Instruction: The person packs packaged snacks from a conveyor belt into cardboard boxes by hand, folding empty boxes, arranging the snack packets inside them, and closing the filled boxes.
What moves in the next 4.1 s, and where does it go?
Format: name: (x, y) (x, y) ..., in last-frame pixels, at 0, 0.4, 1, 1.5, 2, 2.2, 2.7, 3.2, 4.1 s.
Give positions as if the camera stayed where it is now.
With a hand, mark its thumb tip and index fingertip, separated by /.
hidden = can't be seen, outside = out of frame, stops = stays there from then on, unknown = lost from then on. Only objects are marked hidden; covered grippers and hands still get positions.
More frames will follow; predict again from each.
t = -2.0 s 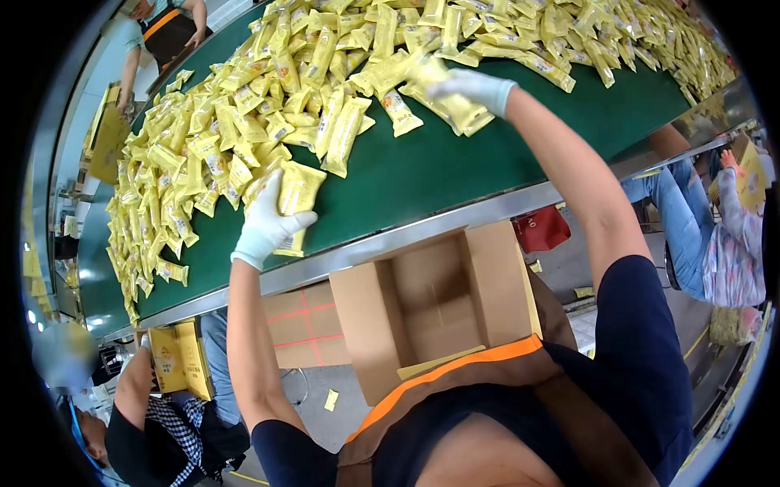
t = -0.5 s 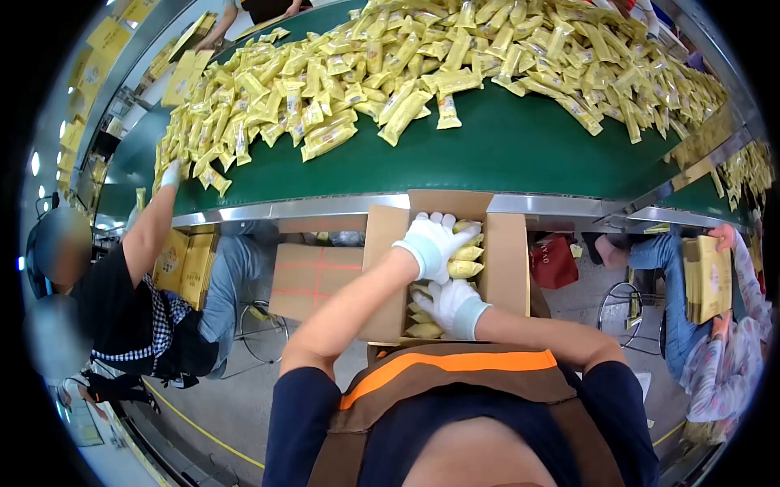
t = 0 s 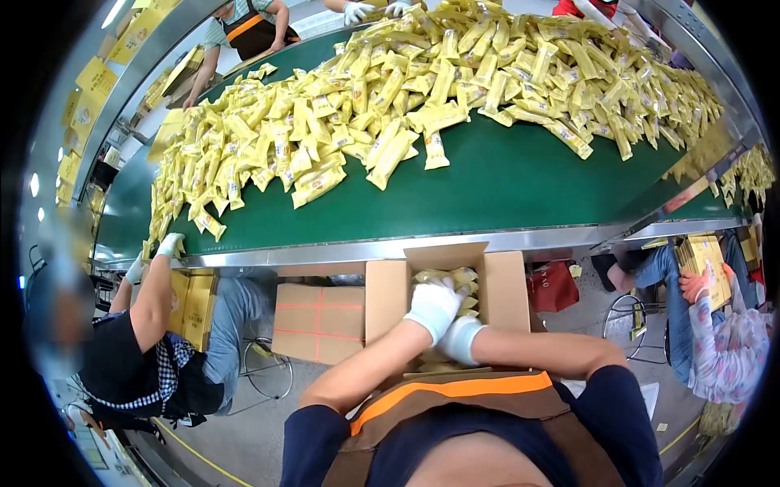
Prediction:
bunch of yellow snack packets: (439, 356) (450, 341) stops
bunch of yellow snack packets: (318, 183) (317, 181) (397, 181) (402, 195) (379, 191) (375, 202) (376, 203) (426, 180) (399, 143)
bunch of yellow snack packets: hidden hidden (462, 182) (497, 212) (501, 188) (505, 208) (466, 191) (515, 200) (489, 211)
left hand: (453, 307)/(461, 294) (310, 179)/(284, 158) (396, 193)/(389, 159) (410, 210)/(402, 181) (387, 205)/(373, 180) (379, 215)/(372, 184) (379, 212)/(373, 189) (425, 207)/(432, 159) (412, 168)/(393, 121)
right hand: (440, 352)/(430, 341) (381, 134)/(378, 130) (431, 153)/(422, 132) (500, 222)/(503, 202) (506, 191)/(509, 172) (510, 222)/(512, 193) (464, 204)/(461, 176) (515, 222)/(520, 181) (499, 227)/(489, 193)

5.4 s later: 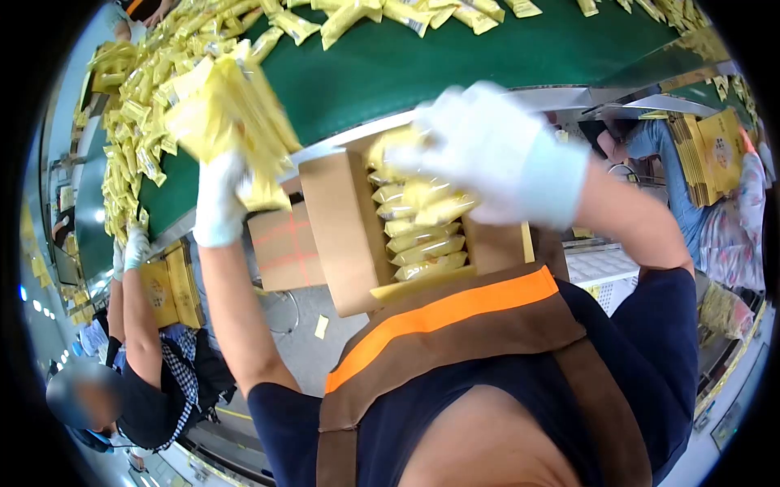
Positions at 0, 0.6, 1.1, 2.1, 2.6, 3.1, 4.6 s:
yellow cardboard box: (417, 222) (417, 222) (417, 222) (417, 222) (417, 222) (417, 222) (396, 207)
bunch of yellow snack packets: (232, 122) (404, 183) (424, 187) (418, 148) (418, 148) (418, 148) hidden
bunch of yellow snack packets: (427, 177) (408, 261) (428, 261) (435, 233) (435, 233) (435, 233) hidden
bunch of yellow snack packets: hidden hidden hidden (337, 41) (310, 69) (276, 117) (387, 179)
bunch of yellow snack packets: hidden hidden hidden (456, 24) (430, 38) (429, 180) (399, 250)
left hand: (244, 142)/(241, 108) (397, 231)/(402, 141) (415, 195)/(432, 149) (335, 56)/(323, 34) (304, 90)/(294, 68) (266, 130)/(296, 104) (294, 215)/(310, 174)
right hand: (443, 172)/(402, 140) (423, 274)/(391, 251) (459, 279)/(444, 273) (460, 37)/(446, 15) (436, 58)/(427, 26) (479, 177)/(427, 149) (464, 190)/(450, 177)

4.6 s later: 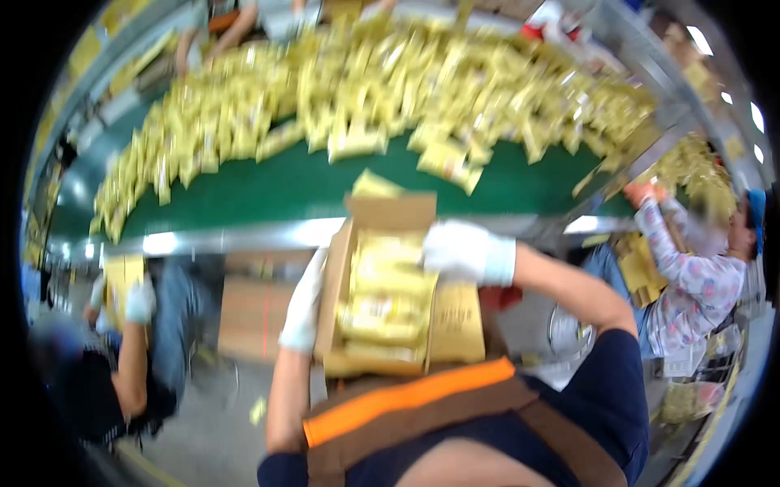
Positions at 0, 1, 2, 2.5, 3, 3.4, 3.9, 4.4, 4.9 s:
yellow cardboard box: (384, 290) outside outside hidden hidden hidden hidden hidden hidden
yellow cardboard box: (458, 324) (458, 324) (410, 295) (391, 308) (393, 279) (408, 324) (418, 305) (432, 278) (415, 295)
left hand: (311, 268)/(327, 246) (358, 307)/(351, 276) (334, 294)/(319, 278) (330, 309)/(329, 290) (313, 298)/(328, 237) (435, 339)/(441, 304) (440, 293)/(437, 248) (356, 286)/(361, 269) (413, 289)/(411, 249)

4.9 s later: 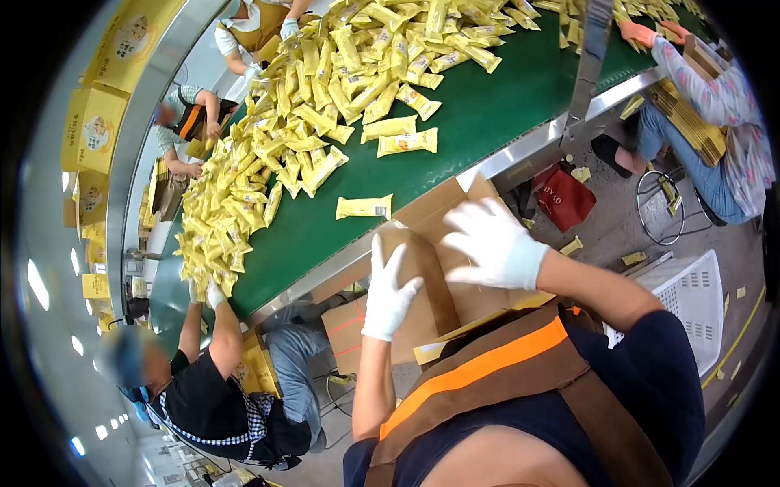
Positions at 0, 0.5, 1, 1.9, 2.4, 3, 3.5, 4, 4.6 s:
yellow cardboard box: (448, 270) (473, 261) (479, 261) (454, 280) (465, 283) stops
bunch of yellow snack packets: (364, 207) (364, 207) (364, 207) (364, 207) (364, 207) (364, 207) (337, 229) (321, 250) (357, 205)
bunch of yellow snack packets: hidden hidden hidden hidden (340, 182) (340, 182) (340, 182) (358, 198) (408, 140)
left hand: (420, 282)/(400, 247) (434, 272)/(405, 237) (434, 273)/(407, 235) (404, 296)/(377, 262) (366, 278)/(340, 255) (301, 200)/(295, 185) (350, 232)/(328, 216) (329, 256)/(313, 248) (357, 217)/(345, 199)
right hand: (461, 280)/(461, 249) (400, 111)/(390, 97) (360, 55)/(350, 42) (464, 289)/(451, 266) (437, 180)/(423, 165) (340, 134)/(330, 116) (302, 109)/(292, 92) (377, 177)/(367, 168) (413, 160)/(418, 135)

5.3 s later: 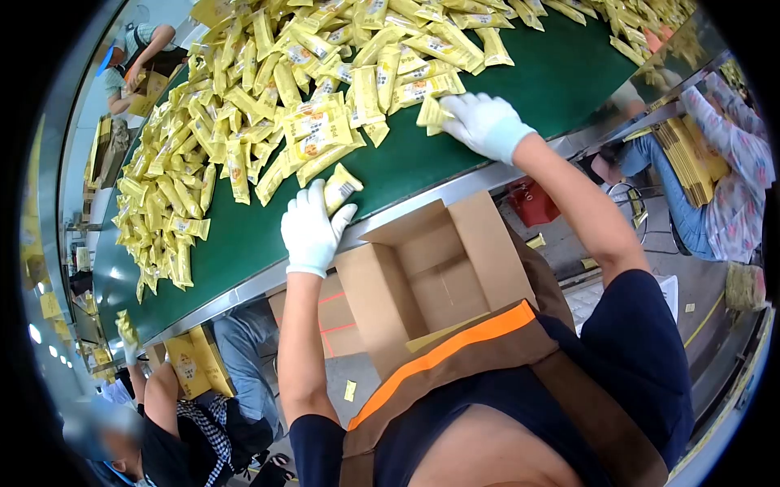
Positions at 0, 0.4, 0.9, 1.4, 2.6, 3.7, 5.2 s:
bunch of yellow snack packets: (336, 191) (342, 199) (327, 150) (341, 162) (351, 183) (355, 178) (286, 211)
bunch of yellow snack packets: (441, 117) (446, 117) (421, 118) (433, 112) (455, 146) (501, 107) (503, 150)
left hand: (348, 206)/(320, 183) (348, 222)/(324, 186) (337, 182)/(320, 141) (346, 189)/(325, 133) (357, 213)/(337, 156) (363, 209)/(337, 151) (246, 210)/(272, 173)
right hand: (449, 124)/(451, 107) (458, 134)/(454, 101) (439, 137)/(432, 106) (462, 122)/(423, 93) (476, 161)/(433, 123) (517, 123)/(488, 80) (544, 202)/(492, 145)

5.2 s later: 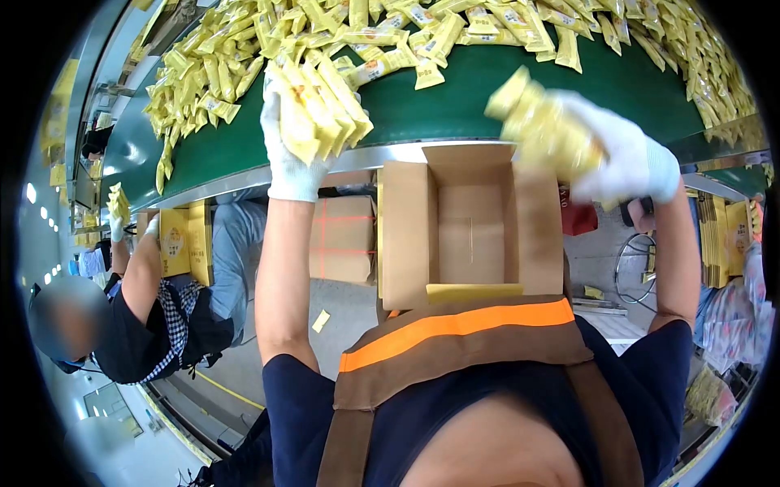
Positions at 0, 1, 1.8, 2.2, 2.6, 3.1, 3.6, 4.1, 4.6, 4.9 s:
bunch of yellow snack packets: (317, 107) (483, 217) (488, 207) stops
bunch of yellow snack packets: (546, 128) (458, 270) (486, 259) stops
bunch of yellow snack packets: hidden hidden (381, 65) (405, 94) (400, 78) (394, 97) (395, 103) (489, 111) (451, 112) (453, 122)
bunch of yellow snack packets: hidden hidden hidden (550, 73) (566, 67) (516, 99) (565, 80) (562, 85) (581, 56) (574, 88)
left hand: (279, 90)/(317, 70) (480, 236)/(498, 196) (396, 39)/(366, 21) (407, 71)/(390, 41) (405, 97)/(396, 70) (381, 114)/(391, 76) (384, 120)/(388, 92) (482, 125)/(486, 89) (448, 139)/(447, 94) (452, 149)/(459, 99)
right hand: (568, 188)/(537, 114) (461, 286)/(447, 267) outside (510, 53)/(511, 37) (556, 83)/(564, 60) (517, 104)/(517, 84) (560, 83)/(565, 69) (560, 111)/(559, 67) (567, 53)/(572, 49) (576, 113)/(577, 75)

